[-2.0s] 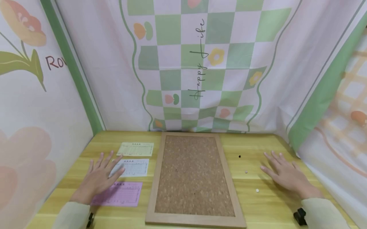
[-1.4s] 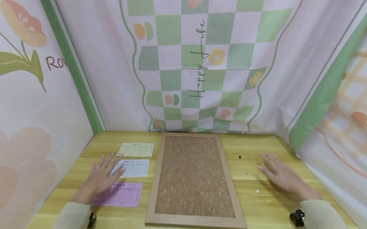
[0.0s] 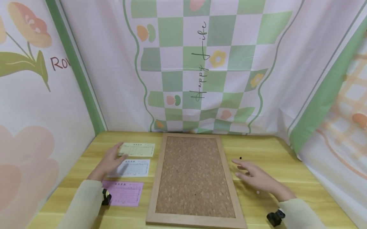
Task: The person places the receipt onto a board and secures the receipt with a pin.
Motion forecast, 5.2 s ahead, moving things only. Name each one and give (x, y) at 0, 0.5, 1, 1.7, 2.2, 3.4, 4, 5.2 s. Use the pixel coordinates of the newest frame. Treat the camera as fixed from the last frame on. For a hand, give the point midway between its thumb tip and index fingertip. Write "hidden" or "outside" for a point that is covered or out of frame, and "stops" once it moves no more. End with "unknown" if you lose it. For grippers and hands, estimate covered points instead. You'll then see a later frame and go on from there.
left hand: (133, 148) (133, 147) (136, 146) (136, 147) (133, 152) (134, 149) (132, 148) (128, 142)
right hand: (241, 166) (236, 173) stops

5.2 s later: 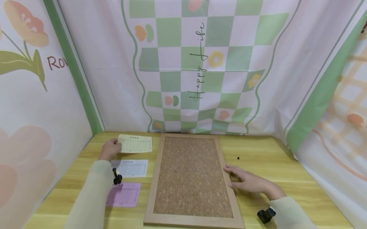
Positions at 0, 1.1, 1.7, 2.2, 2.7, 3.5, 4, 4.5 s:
pale yellow receipt: (135, 144) (140, 141) (150, 141) (158, 141) (166, 143) (180, 145) (186, 147) (190, 149)
left hand: (126, 142) (132, 139) (143, 140) (151, 140) (159, 140) (172, 141) (179, 143) (182, 144)

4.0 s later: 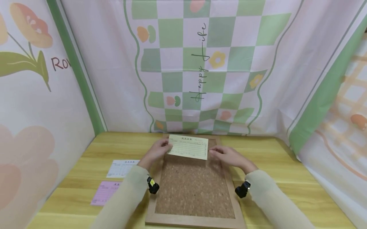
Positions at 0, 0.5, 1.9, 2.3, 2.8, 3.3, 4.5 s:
pale yellow receipt: (188, 147) (192, 149) (191, 155) stops
left hand: (180, 143) (184, 144) (182, 151) stops

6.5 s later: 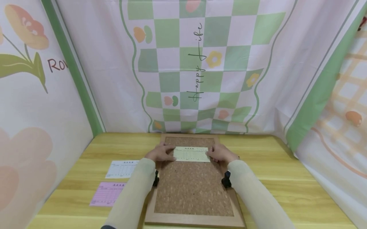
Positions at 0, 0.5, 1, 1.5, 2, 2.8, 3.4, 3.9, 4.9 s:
black pushpin: (239, 157) (239, 157) (239, 157) (239, 157) (238, 158) (236, 156) (217, 148) (200, 146) (189, 147)
right hand: (218, 155) (226, 149) (246, 154) (247, 158) (247, 158) (244, 156) (225, 147) (209, 146) (198, 145)

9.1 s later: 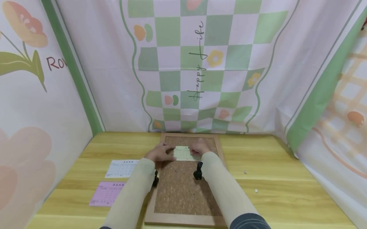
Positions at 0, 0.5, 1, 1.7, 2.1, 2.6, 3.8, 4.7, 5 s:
left hand: (183, 152) (183, 152) (183, 152) (183, 152) (183, 152) (183, 152) (182, 150) (172, 153) (162, 154)
right hand: (200, 150) (199, 149) (198, 148) (206, 147) (215, 151) (226, 159) (230, 165) stops

